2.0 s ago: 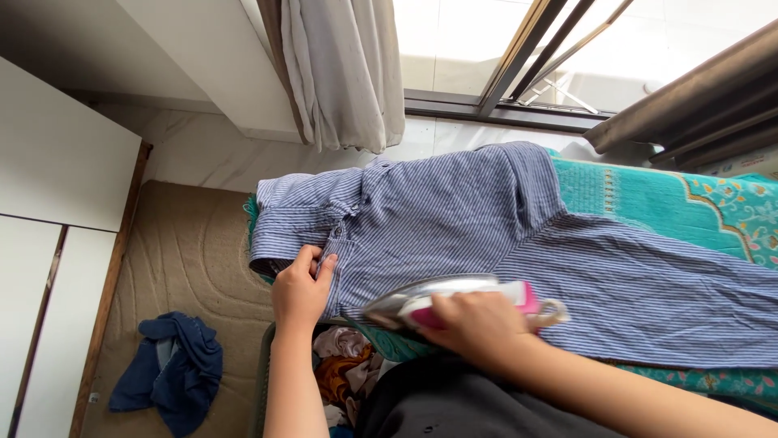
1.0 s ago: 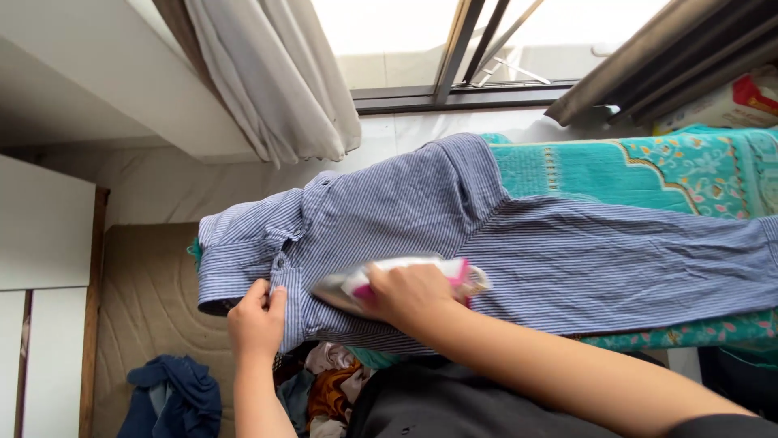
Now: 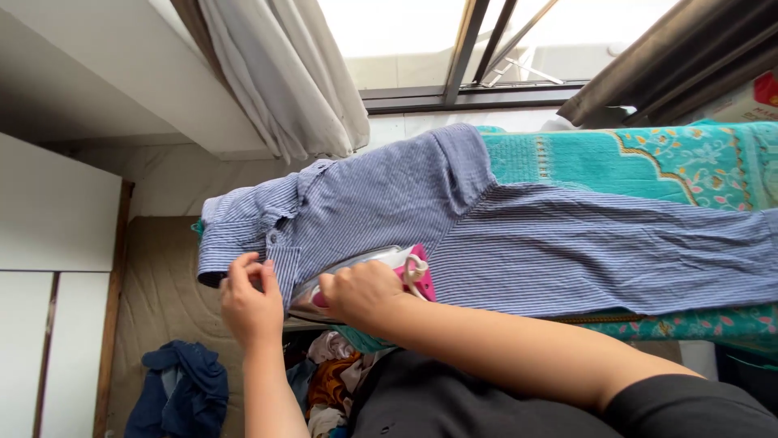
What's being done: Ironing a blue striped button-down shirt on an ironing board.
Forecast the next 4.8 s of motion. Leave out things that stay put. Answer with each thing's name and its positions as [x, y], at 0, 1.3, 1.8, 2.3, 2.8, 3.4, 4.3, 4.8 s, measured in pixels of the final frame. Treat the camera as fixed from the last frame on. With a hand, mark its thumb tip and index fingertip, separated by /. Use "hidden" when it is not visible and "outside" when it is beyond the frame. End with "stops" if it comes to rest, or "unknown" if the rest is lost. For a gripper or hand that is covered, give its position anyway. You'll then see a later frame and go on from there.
pink and white clothes iron: [362, 282] [552, 241] [636, 237] [612, 235] [581, 230] [562, 230] [481, 291] [658, 271]
blue striped button-down shirt: [444, 231] [426, 239] stops
left hand: [271, 263]/[257, 259] [429, 337]/[435, 268] [424, 338]/[428, 256] [481, 207]/[481, 189] [481, 182]/[467, 179] [470, 175]/[459, 179] [475, 178]/[477, 163] [523, 297]/[523, 236]
right hand: [326, 311]/[344, 291] [517, 225]/[548, 227] [605, 219]/[638, 221] [577, 234]/[598, 219] [544, 224]/[567, 213] [525, 216]/[553, 218] [449, 320]/[462, 305] [622, 284]/[647, 269]

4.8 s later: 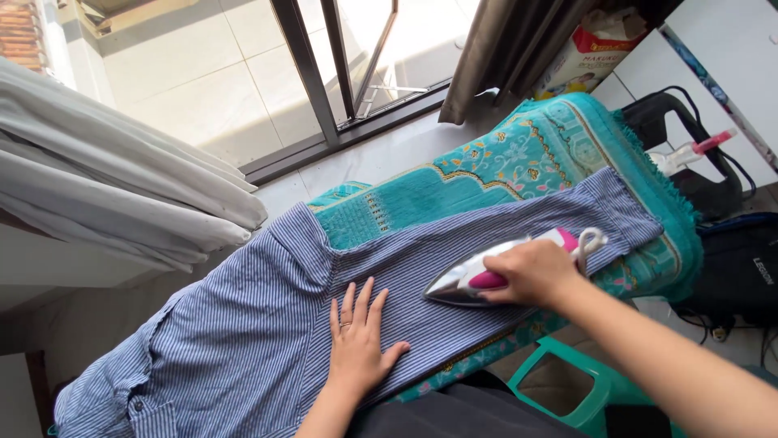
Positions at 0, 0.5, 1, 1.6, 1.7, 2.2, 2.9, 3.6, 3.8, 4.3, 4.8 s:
pink and white clothes iron: [508, 273] [455, 238] [598, 238] [558, 273] [537, 255] [529, 284] [459, 243] [645, 236] [625, 204] [571, 233] [577, 227]
left hand: [410, 345]/[386, 288] [387, 279]/[363, 248] [396, 285]/[364, 248] [468, 338]/[442, 303] [468, 343]/[445, 313] [475, 345]/[455, 321] [485, 360]/[454, 306] [486, 356]/[449, 302] [483, 355]/[449, 300] stops
right hand: [484, 296]/[500, 273] [428, 240]/[451, 228] [560, 239]/[583, 225] [527, 285]/[542, 267] [502, 260]/[520, 245] [498, 297]/[516, 280] [433, 250]/[451, 233] [611, 235]/[638, 221] [595, 200]/[622, 186] [542, 244]/[562, 225] [546, 236]/[565, 218]

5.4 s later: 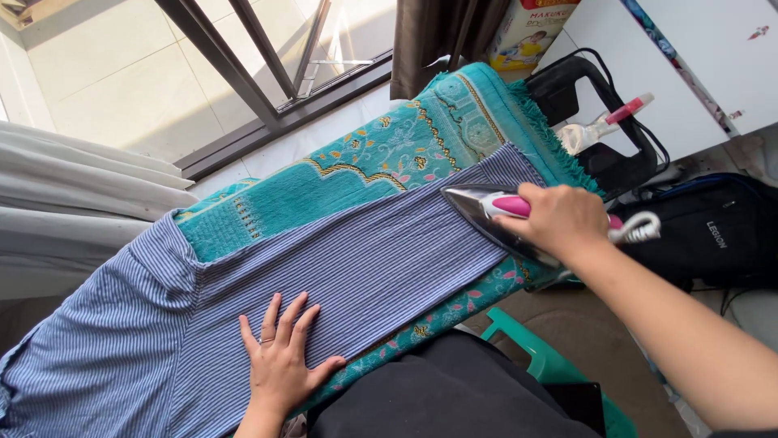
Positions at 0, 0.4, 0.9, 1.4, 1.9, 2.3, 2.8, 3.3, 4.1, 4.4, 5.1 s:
pink and white clothes iron: [523, 221] [503, 196] [408, 238] [365, 315] [402, 310] [399, 315] [568, 185] [594, 158] [610, 151] stops
blue striped button-down shirt: [201, 328] [201, 328] [201, 328] [201, 328] [201, 328] [201, 328] [201, 328] [201, 328] [194, 367] [245, 396] [207, 362]
left hand: [347, 358]/[314, 306] [346, 360]/[313, 307] [344, 359]/[310, 308] [245, 370]/[233, 359] [291, 343]/[264, 324] [321, 350]/[293, 329] [338, 363]/[298, 321] [217, 402]/[209, 382] outside unknown
right hand: [496, 219]/[527, 210] [475, 198]/[506, 183] [387, 252]/[411, 227] [347, 334]/[362, 307] [389, 336]/[399, 305] [384, 336]/[400, 308] [540, 172]/[569, 149] [570, 138]/[616, 124] [518, 159]/[511, 139] [623, 95]/[625, 81] [529, 148]/[528, 144]

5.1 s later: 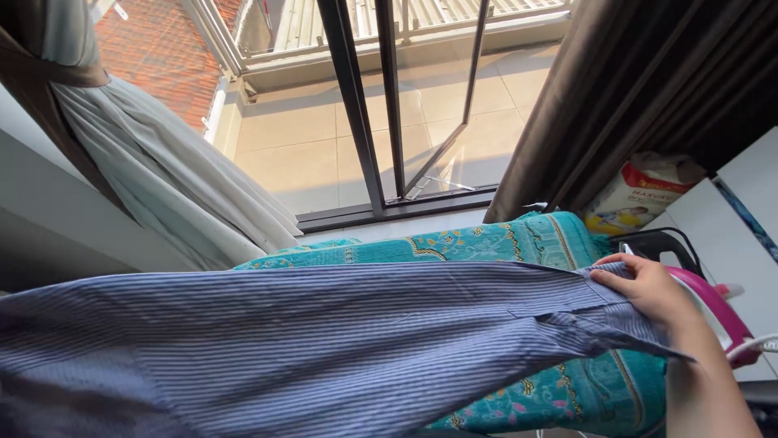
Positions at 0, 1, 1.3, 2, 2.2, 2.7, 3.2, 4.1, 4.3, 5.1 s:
pink and white clothes iron: [695, 310] [695, 310] [695, 310] [557, 297] [308, 361] [193, 321] [170, 315] [175, 307] [178, 302] [189, 313]
blue striped button-down shirt: [267, 347] [314, 350] [320, 360] [289, 348] stops
left hand: [39, 317]/[29, 325] [186, 295]/[173, 298] [183, 303]/[160, 300] [199, 303]/[192, 294] [199, 301]/[191, 290] [183, 312]/[184, 284] [173, 317]/[168, 302] [176, 290]/[172, 291] [183, 287]/[178, 291] [175, 283]/[177, 292]
right hand: [595, 275]/[594, 271] [486, 323]/[483, 296] [547, 296]/[547, 270] [550, 299]/[570, 291] [308, 367]/[330, 350] [211, 332]/[236, 313] [195, 321]/[215, 312] [197, 311]/[219, 299] [201, 302]/[220, 294] [209, 316]/[234, 306]

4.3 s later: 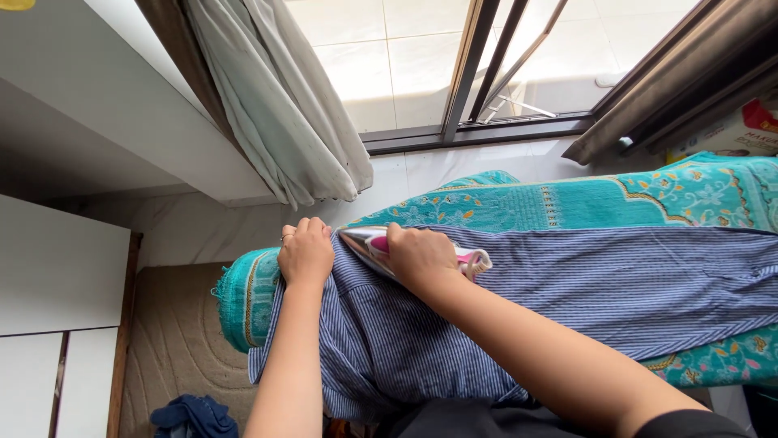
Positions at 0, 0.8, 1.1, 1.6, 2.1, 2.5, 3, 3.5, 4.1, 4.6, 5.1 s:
pink and white clothes iron: [407, 255] [426, 271] [654, 335] [580, 297] [494, 271] [482, 260] [471, 293] [476, 304] [566, 355] [566, 326] [550, 297]
left hand: [331, 230]/[322, 234] [320, 225]/[316, 234] [309, 224]/[310, 232] [334, 236]/[323, 235] [337, 236]/[320, 223] [415, 320]/[364, 274] [408, 336]/[355, 280] [410, 343]/[349, 274] [404, 344]/[341, 274] [434, 254]/[426, 225] [419, 242]/[421, 220]
right hand: [380, 252]/[399, 244] [395, 270]/[419, 259] [611, 326]/[646, 324] [531, 286]/[565, 285] [452, 272]/[478, 260] [442, 256]/[470, 250] [438, 300]/[458, 290] [441, 307]/[465, 300] [523, 362]/[540, 331] [520, 311]/[552, 313] [496, 285]/[525, 280]

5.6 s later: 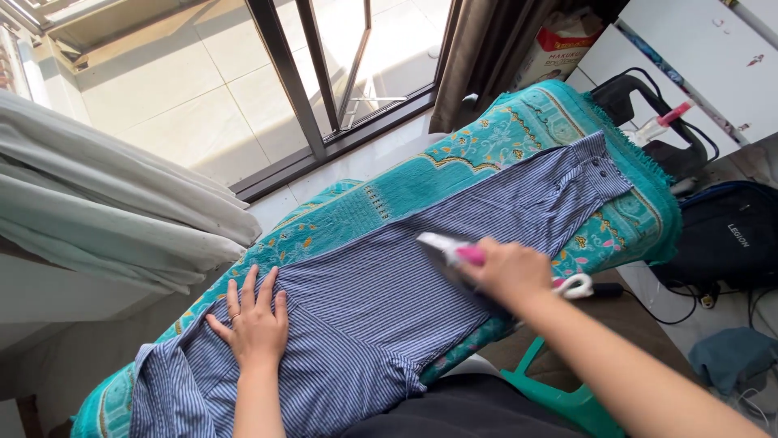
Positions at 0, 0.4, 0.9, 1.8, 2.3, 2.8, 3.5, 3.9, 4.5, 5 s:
pink and white clothes iron: [486, 270] [507, 264] [476, 270] [403, 235] [446, 310] [566, 216] [546, 200] [623, 213] [637, 192] [656, 171]
left hand: [282, 293]/[274, 271] [280, 297]/[270, 275] [343, 275]/[331, 251] [329, 279]/[322, 265] [325, 275]/[322, 266] [340, 272]/[328, 260] [470, 235]/[456, 210] [470, 235]/[454, 208] stops
right hand: [454, 261]/[485, 258] [477, 257]/[503, 254] [444, 265]/[471, 255] [379, 241]/[397, 222] [436, 346]/[442, 320] [542, 217]/[565, 203] [522, 190]/[545, 183] [595, 209]/[618, 198] [615, 188]/[642, 183] [645, 146]/[671, 144]

